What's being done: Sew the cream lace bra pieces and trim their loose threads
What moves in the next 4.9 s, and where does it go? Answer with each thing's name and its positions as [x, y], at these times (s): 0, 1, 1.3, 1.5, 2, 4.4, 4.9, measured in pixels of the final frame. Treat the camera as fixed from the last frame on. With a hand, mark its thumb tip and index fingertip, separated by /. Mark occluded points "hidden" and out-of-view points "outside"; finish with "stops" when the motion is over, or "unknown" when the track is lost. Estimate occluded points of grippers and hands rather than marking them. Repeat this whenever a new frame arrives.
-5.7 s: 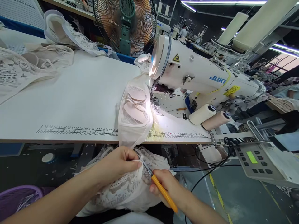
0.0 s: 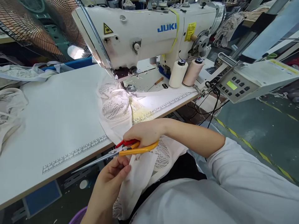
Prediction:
scissors with orange and red handles: [120, 151] [115, 160] [148, 149] [159, 170] [152, 173] [165, 166] [165, 169]
cream lace bra: [140, 171] [141, 174] [133, 180] [130, 184] [128, 191] [147, 181] [142, 184]
left hand: [129, 164]/[126, 167] [131, 166]/[131, 162] [125, 170]/[125, 170] [125, 173]/[126, 177] [130, 174]/[129, 181] unknown
right hand: [134, 154]/[137, 145] [131, 159]/[131, 151] [143, 177]/[148, 156] [162, 192]/[167, 172] [153, 194]/[161, 176] [170, 164]/[170, 164] [169, 165]/[170, 167]

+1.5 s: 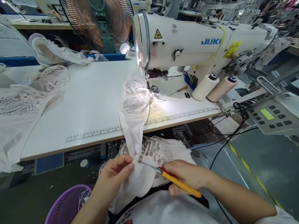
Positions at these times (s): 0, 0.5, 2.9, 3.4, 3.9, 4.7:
scissors with orange and red handles: [165, 174] [158, 175] [174, 172] [173, 176] [172, 174] [174, 168]
cream lace bra: [138, 177] [136, 183] [153, 180] [148, 182] [147, 178] [145, 179]
right hand: [165, 197]/[173, 179] [155, 196]/[166, 181] [179, 172]/[179, 172] [177, 173]/[179, 175] [178, 174]/[181, 174] [176, 170]/[181, 170]

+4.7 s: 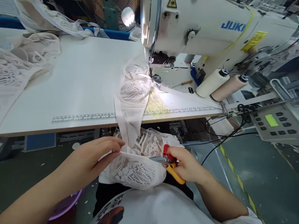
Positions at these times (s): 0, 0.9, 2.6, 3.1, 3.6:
scissors with orange and red handles: [166, 162] [178, 137] [163, 150] [162, 151] hidden
cream lace bra: [134, 170] [155, 172] [138, 170] [136, 173] [136, 172]
left hand: [118, 151]/[122, 153] [150, 150]/[156, 136] [148, 140]/[142, 149] [147, 141]/[139, 147] [147, 140]/[139, 146]
right hand: [168, 165]/[173, 165] [162, 151]/[163, 142] [160, 169]/[169, 156] [157, 168]/[168, 159] unknown

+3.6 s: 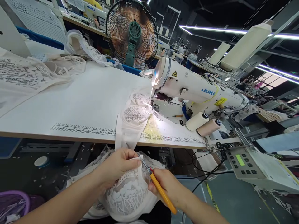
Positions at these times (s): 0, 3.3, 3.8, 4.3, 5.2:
scissors with orange and red handles: hidden [144, 149] [140, 156] [134, 165] [134, 155]
cream lace bra: [135, 116] hidden hidden [110, 192] [125, 188]

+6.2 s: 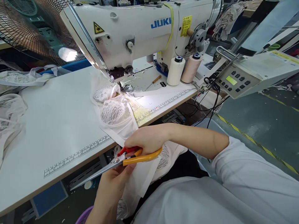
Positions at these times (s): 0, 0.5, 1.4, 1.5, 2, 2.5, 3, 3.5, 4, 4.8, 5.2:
scissors with orange and red handles: [123, 159] [155, 151] [153, 165] [153, 164] [146, 155] [168, 132] [153, 163] [169, 169] [161, 142] [157, 151] [157, 155]
cream lace bra: [143, 171] [136, 175] [135, 178] [135, 178] [144, 181] [145, 169] [138, 184] [134, 189] [147, 175] [139, 177] [135, 183]
left hand: [134, 160]/[133, 157] [128, 163]/[129, 164] [132, 162]/[132, 169] [132, 162]/[132, 168] [140, 167]/[138, 163] [131, 172]/[136, 172] [118, 184]/[131, 177] [113, 179]/[116, 174] [140, 159]/[134, 140] [139, 152]/[133, 165] [138, 152]/[139, 163]
right hand: [138, 157]/[139, 152] [151, 176]/[156, 157] [150, 185]/[161, 172] [150, 181]/[162, 168] [144, 168]/[145, 157] [164, 139]/[162, 134] [157, 170]/[154, 164] [165, 178]/[167, 171] [149, 154]/[149, 148] [158, 167]/[163, 158] [155, 174]/[165, 157]

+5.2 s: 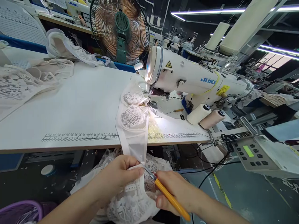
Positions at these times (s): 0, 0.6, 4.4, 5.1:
scissors with orange and red handles: [158, 182] [161, 178] [154, 163] [144, 165]
cream lace bra: [133, 118] [133, 118] [161, 188] [135, 192]
left hand: [148, 169]/[140, 181] [142, 166]/[132, 179] unknown
right hand: [150, 205]/[164, 191] [151, 190]/[163, 187] [155, 177]/[163, 175] [154, 171]/[161, 168]

